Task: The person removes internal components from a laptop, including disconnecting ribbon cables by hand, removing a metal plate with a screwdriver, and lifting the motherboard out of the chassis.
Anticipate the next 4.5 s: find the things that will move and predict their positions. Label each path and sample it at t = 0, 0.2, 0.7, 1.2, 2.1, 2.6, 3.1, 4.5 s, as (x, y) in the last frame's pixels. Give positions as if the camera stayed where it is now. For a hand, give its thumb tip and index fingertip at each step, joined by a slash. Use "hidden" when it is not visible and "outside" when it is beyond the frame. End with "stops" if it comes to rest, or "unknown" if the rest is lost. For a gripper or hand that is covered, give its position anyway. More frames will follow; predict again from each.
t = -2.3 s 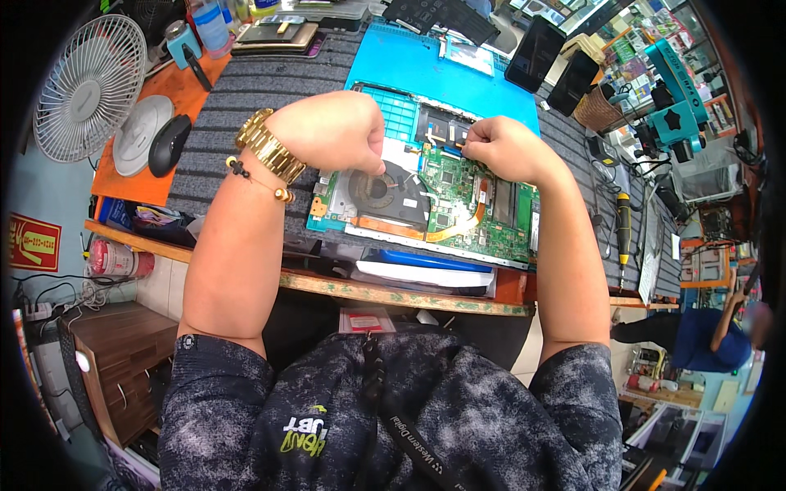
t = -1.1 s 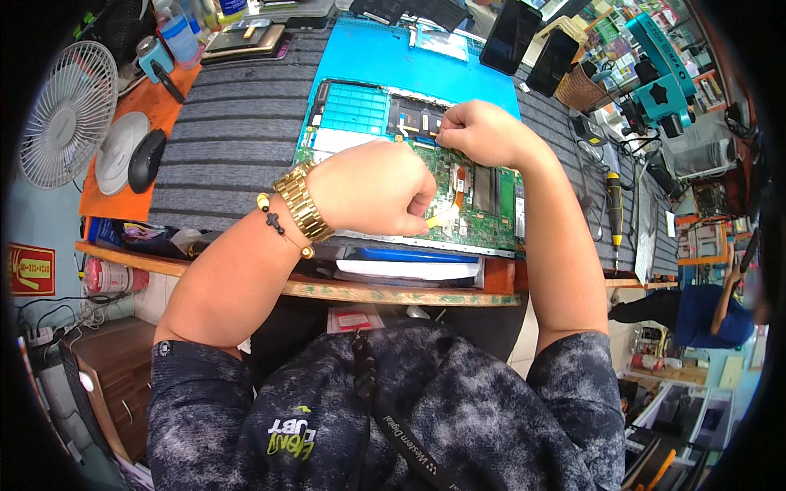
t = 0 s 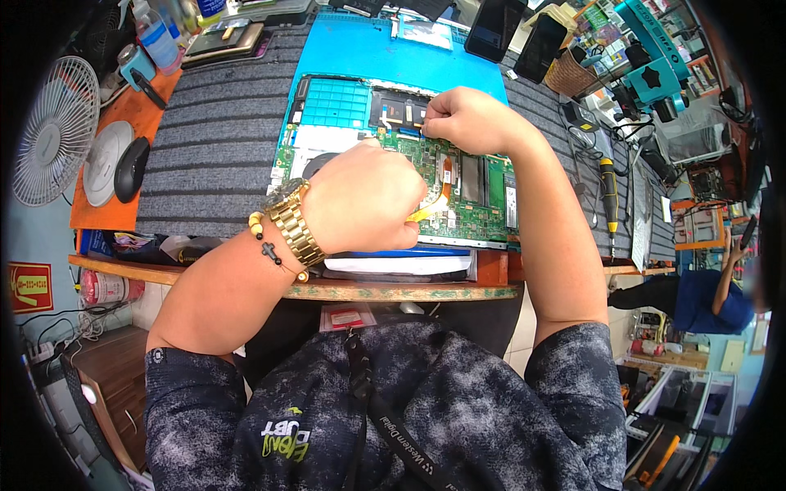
left hand: (403, 222)/(388, 212) (404, 222)/(387, 213) (402, 221)/(388, 215) (399, 222)/(383, 215) (397, 225)/(380, 216) (391, 220)/(375, 215) (392, 223)/(377, 217) (361, 197)/(357, 195)
right hand: (424, 131)/(433, 132) (426, 131)/(432, 132) (426, 129)/(430, 132) (429, 128)/(429, 132) (524, 164)/(514, 159) (515, 158)/(513, 160) (514, 166)/(514, 164) (523, 177)/(528, 175)

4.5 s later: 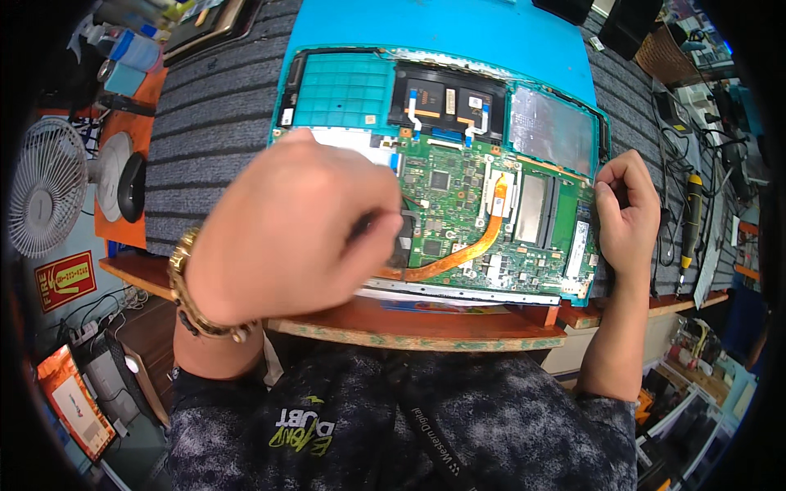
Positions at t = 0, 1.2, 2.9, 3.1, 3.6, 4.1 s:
left hand: (377, 224)/(369, 225) (298, 297)/(306, 248) (310, 294)/(293, 238) (316, 279)/(290, 239) (316, 260)/(289, 240) (314, 251)/(290, 242)

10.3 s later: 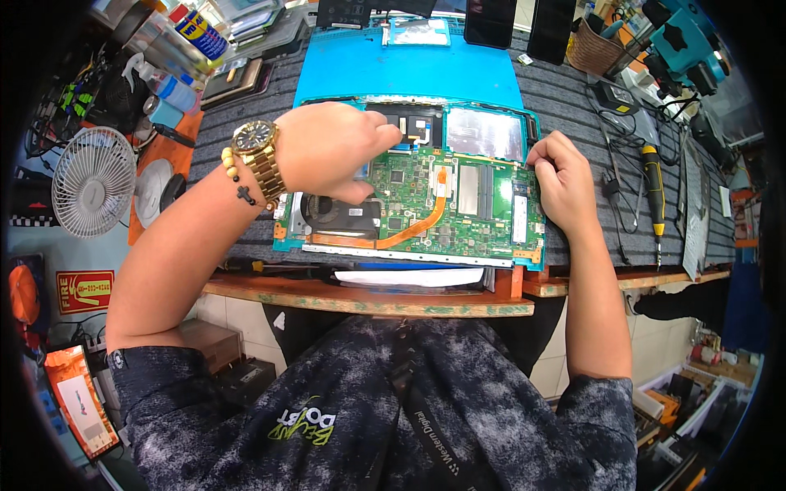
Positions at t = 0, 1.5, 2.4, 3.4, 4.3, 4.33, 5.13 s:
open teal laptop chassis with motherboard: (410, 184) (417, 237) stops
left hand: (359, 185)/(384, 141) (374, 253)/(376, 215) (386, 257)/(377, 226) (388, 256)/(380, 224) (345, 310)/(387, 271) (344, 308)/(386, 269) (346, 310)/(374, 272)
right hand: (541, 161)/(537, 161) (475, 340)/(469, 324) (457, 313)/(455, 299) (449, 311)/(449, 301) (455, 316)/(440, 299) stops

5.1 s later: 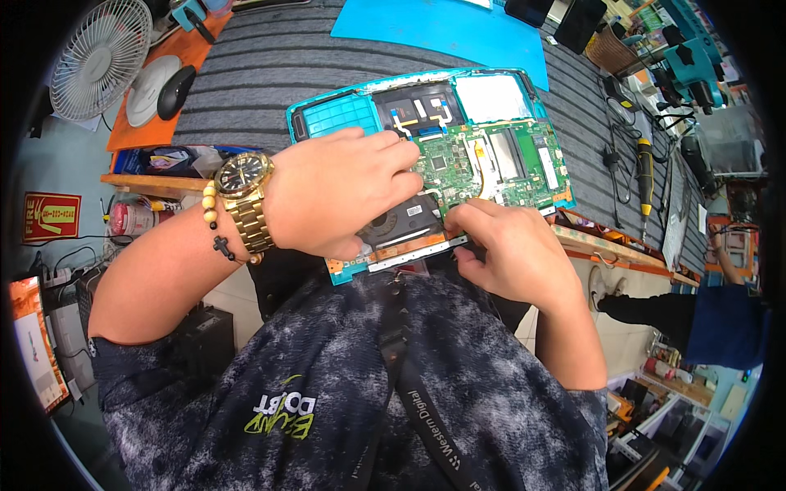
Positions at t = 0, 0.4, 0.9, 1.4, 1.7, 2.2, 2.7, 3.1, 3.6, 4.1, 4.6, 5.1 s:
black laptop cooling fan: (400, 220) (400, 220) (391, 214) (391, 213) (391, 213) (390, 212) (388, 209) (388, 210) (385, 210) (385, 205) stops
left hand: (350, 234)/(393, 191) (331, 232)/(365, 173) (352, 237)/(386, 179) (352, 235)/(389, 176) (350, 236)/(388, 175) (350, 235)/(380, 175) (348, 234)/(374, 174) (351, 237)/(374, 175) (348, 236)/(379, 173) (350, 228)/(377, 169) stops
right hand: (466, 250)/(458, 229) (465, 250)/(457, 229) (467, 251)/(459, 229) (470, 250)/(460, 228) (469, 250)/(461, 229) (470, 250)/(461, 228) (469, 250)/(460, 228) (443, 259)/(436, 235) (419, 263)/(428, 248) (433, 250)/(427, 235) (491, 232)/(488, 215) (451, 236)/(446, 217)

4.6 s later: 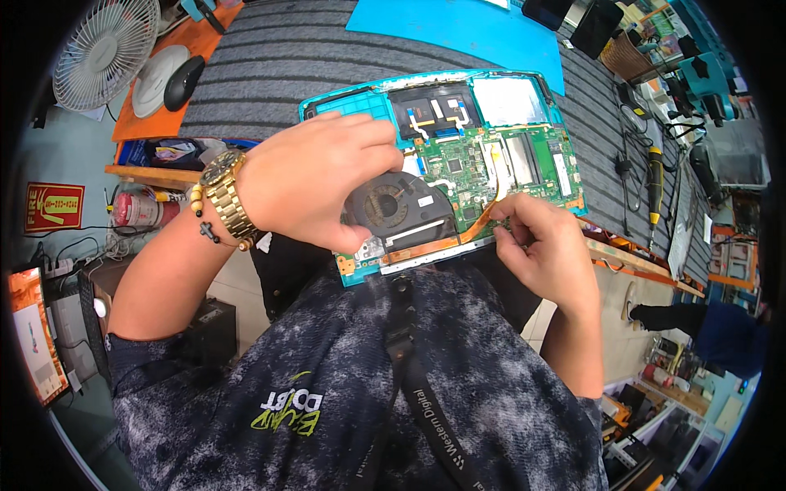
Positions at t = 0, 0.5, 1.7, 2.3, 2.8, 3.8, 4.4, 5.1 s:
black laptop cooling fan: (397, 206) (397, 203) (398, 207) (405, 207) (407, 214) (432, 215) (437, 219) (437, 219)
left hand: (354, 227)/(389, 168) (356, 225)/(387, 166) (352, 227)/(381, 174) (378, 229)/(400, 172) (362, 232)/(398, 187) (433, 189)/(447, 179) stops
right hand: (502, 235)/(500, 218) (462, 239)/(458, 219) (587, 332)/(589, 331) (550, 347)/(550, 350) (561, 340)/(561, 344) (539, 186)/(547, 177) unknown

